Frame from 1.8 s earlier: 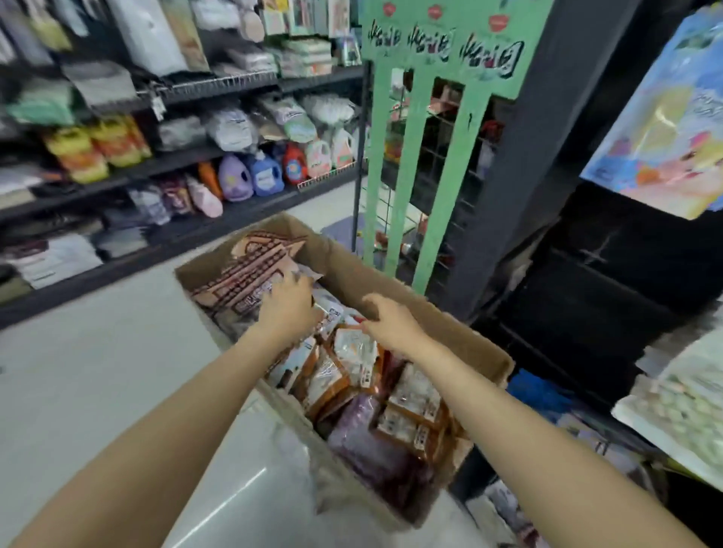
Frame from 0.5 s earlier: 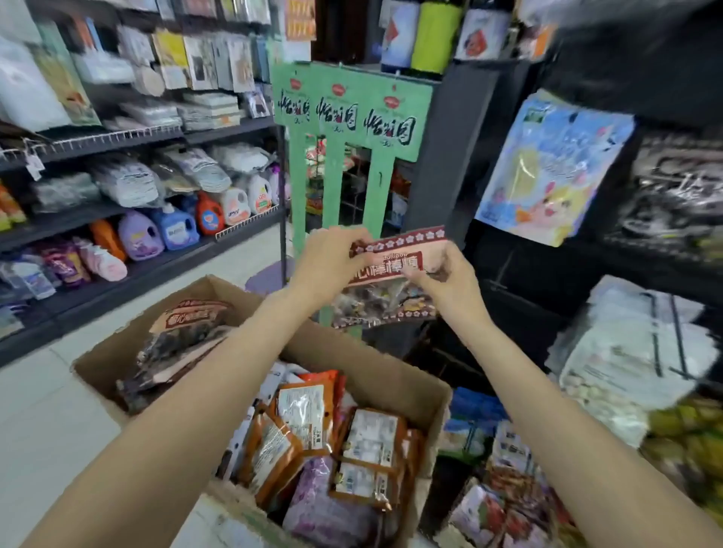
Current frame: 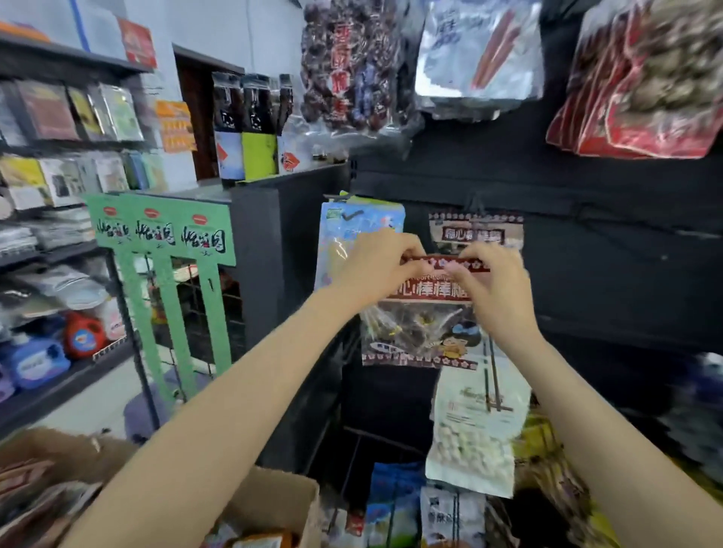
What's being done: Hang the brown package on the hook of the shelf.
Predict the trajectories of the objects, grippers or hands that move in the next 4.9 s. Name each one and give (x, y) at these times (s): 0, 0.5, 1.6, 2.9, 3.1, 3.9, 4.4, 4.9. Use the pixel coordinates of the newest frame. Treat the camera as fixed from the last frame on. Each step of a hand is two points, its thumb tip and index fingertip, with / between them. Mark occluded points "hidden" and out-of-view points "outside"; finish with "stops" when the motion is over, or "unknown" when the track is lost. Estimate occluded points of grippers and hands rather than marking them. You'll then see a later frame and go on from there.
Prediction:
brown lollipop package: (424, 313) (486, 291) (486, 259) hidden hidden hidden (490, 238) (490, 238)
brown lollipop package: outside outside outside outside outside (12, 534) (228, 357) (450, 301)
left hand: (431, 262)/(421, 264) (471, 229)/(467, 238) (458, 213)/(468, 220) (109, 444)/(100, 445) (42, 530)/(1, 516) (9, 489)/(14, 490) (241, 284)/(244, 286) (452, 243)/(454, 248)
right hand: (444, 262)/(455, 263) (497, 237)/(502, 246) (517, 231)/(507, 210) (163, 448)/(155, 440) (80, 527)/(89, 469) (74, 460)/(80, 463) (249, 290)/(252, 292) (467, 245)/(461, 255)

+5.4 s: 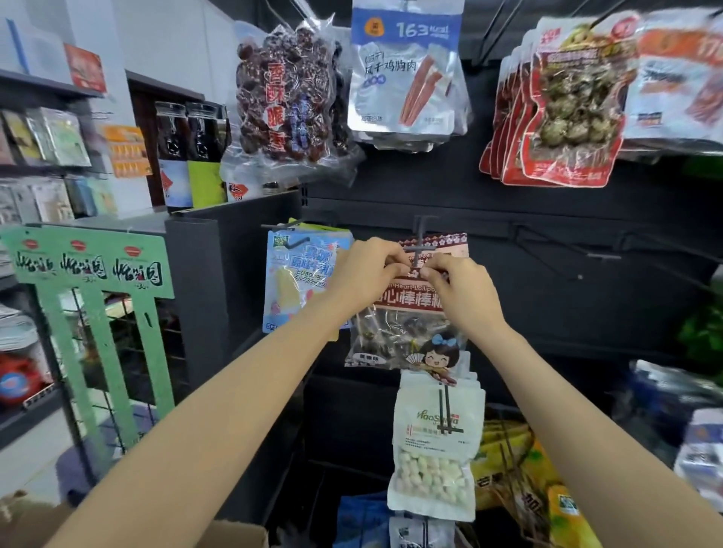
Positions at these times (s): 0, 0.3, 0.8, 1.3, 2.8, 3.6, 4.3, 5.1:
brown lollipop package: (407, 319) (414, 313) (408, 305) (409, 295) hidden hidden (432, 254) (432, 254)
brown lollipop package: hidden hidden hidden hidden outside outside (200, 460) (410, 314)
left hand: (407, 264)/(410, 269) (410, 261)/(409, 269) (404, 252)/(410, 256) (396, 238)/(405, 240) outside outside (75, 446)/(77, 449) (406, 259)/(406, 267)
right hand: (423, 266)/(421, 273) (429, 259)/(425, 266) (431, 254)/(426, 255) (446, 254)/(434, 234) outside outside (109, 447)/(116, 449) (427, 267)/(428, 268)

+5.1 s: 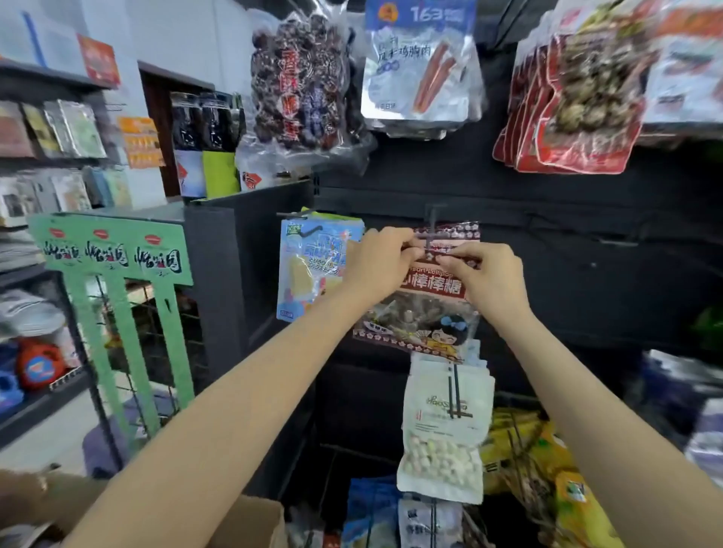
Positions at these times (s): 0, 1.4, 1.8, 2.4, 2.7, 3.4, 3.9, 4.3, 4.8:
brown lollipop package: (420, 303) (425, 307) (423, 286) stops
brown lollipop package: outside outside outside outside outside outside (48, 498) (205, 388) (394, 364)
left hand: (419, 246)/(419, 254) (422, 244)/(420, 249) (419, 230)/(422, 235) (331, 291)/(333, 287) (109, 422)/(112, 428) outside outside (158, 332)/(165, 334) (394, 291)/(393, 296)
right hand: (439, 254)/(441, 255) (447, 248)/(445, 249) (459, 240)/(449, 230) (353, 303)/(344, 298) (148, 419)/(142, 420) outside outside/(9, 458) (203, 339)/(209, 343) (411, 301)/(414, 309)

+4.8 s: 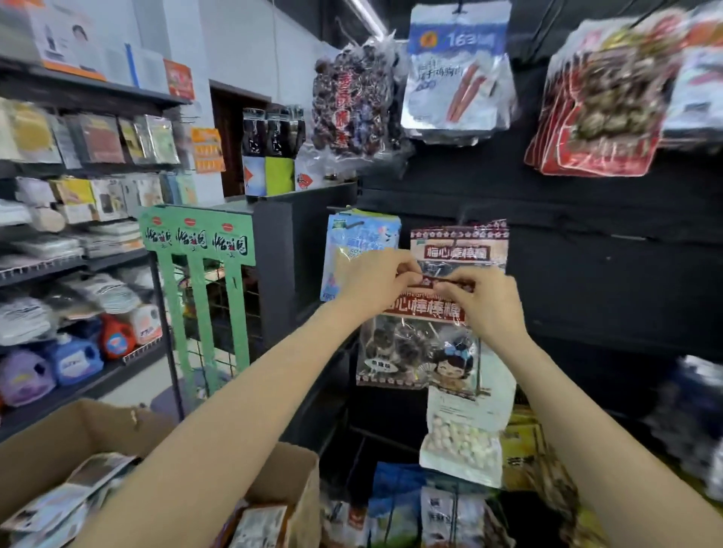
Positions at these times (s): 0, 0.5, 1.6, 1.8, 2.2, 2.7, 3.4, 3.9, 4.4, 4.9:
brown lollipop package: (418, 337) (444, 297) (449, 301) (452, 290) (445, 288) (451, 276) stops
small orange-edged clear snack packet: (260, 528) hidden hidden hidden hidden hidden (155, 513) (142, 515) (108, 438) (151, 470)
left hand: (420, 272)/(419, 277) (441, 242)/(446, 250) (446, 240)/(446, 243) (441, 237)/(445, 241) (445, 228)/(450, 231) (408, 272)/(407, 268) (154, 503)/(145, 474) (148, 517)/(140, 487) (161, 419)/(175, 437) (186, 465)/(179, 452)
right hand: (434, 281)/(437, 288) (461, 246)/(461, 253) (469, 243)/(470, 250) (473, 238)/(468, 239) (486, 255)/(472, 227) (430, 292)/(422, 285) (189, 495)/(198, 459) (182, 492)/(186, 490) (136, 480)/(147, 474) (205, 478)/(216, 432)

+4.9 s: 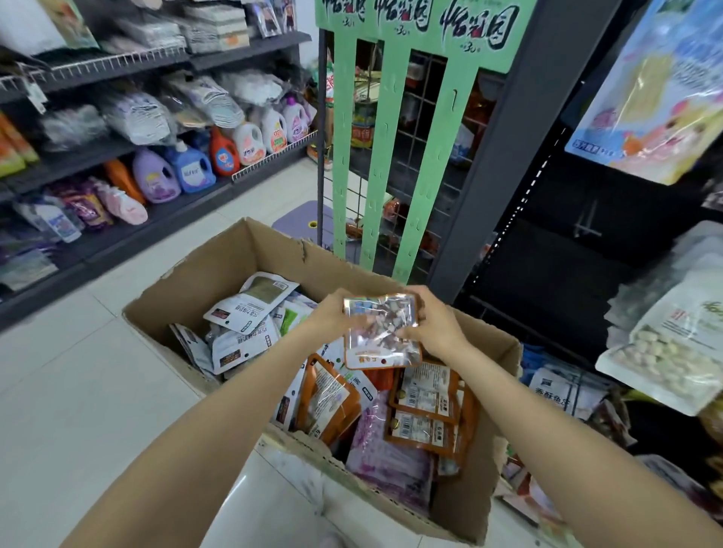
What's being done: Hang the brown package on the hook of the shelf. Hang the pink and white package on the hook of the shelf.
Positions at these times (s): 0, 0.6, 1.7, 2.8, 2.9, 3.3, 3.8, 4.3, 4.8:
small orange-edged clear snack packet: (382, 331) (420, 409) (406, 454) stops
bunch of red snack packets: (381, 377) (370, 352) (355, 351) (357, 358) (358, 357) (365, 359) (374, 361) (383, 363) (383, 363)
pink and white package: (390, 455) (390, 455) (390, 455) (390, 455) (390, 455) (360, 383) (390, 300) (565, 214) (548, 311)
left hand: (374, 316)/(357, 298) (349, 334)/(345, 331) (336, 366)/(328, 356) (359, 344)/(358, 329) (343, 338)/(334, 332) (384, 299)/(381, 312) (380, 239)/(379, 260) (546, 186)/(555, 164) (548, 241)/(555, 247)
right hand: (395, 334)/(400, 289) (409, 345)/(408, 349) (376, 338)/(377, 343) (379, 377)/(369, 355) (382, 374)/(380, 361) (376, 332)/(390, 320) (434, 255)/(450, 237) (609, 169)/(649, 191) (610, 260)/(604, 269)

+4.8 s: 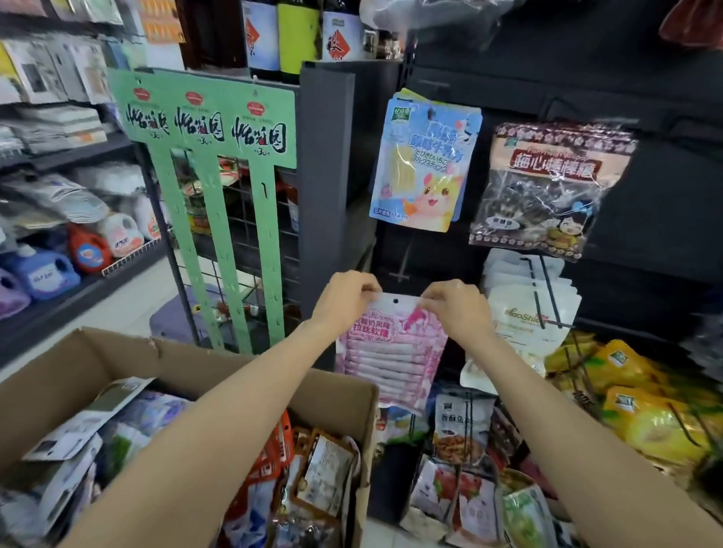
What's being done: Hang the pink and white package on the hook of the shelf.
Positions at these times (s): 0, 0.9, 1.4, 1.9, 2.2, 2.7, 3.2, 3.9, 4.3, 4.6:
bunch of red snack packets: (271, 452) (271, 452) (271, 452) (271, 452) (230, 440) (239, 451) (236, 465) (259, 480) stops
pink and white package: (392, 350) (398, 317) (403, 286) (399, 299) (399, 299) (399, 299) (399, 299) (399, 299) (399, 299) hidden
blue and white package: (152, 415) (152, 415) (152, 415) (152, 415) (152, 415) (160, 413) (164, 417) (204, 341) (340, 282) (367, 326)
left hand: (371, 293)/(378, 296) (374, 268)/(385, 265) (378, 258)/(381, 243) (289, 351)/(292, 346) (193, 427)/(182, 410) (181, 424)/(207, 403) (189, 400)/(185, 397) (215, 251)/(193, 261) (368, 259)/(349, 262) (376, 300)/(374, 292)
right hand: (417, 299)/(417, 306) (426, 270)/(419, 268) (431, 273)/(422, 262) (330, 356)/(319, 353) (224, 426)/(230, 396) (240, 432)/(228, 424) (213, 415)/(214, 398) (274, 276)/(277, 291) (382, 260)/(372, 262) (422, 277)/(416, 263)

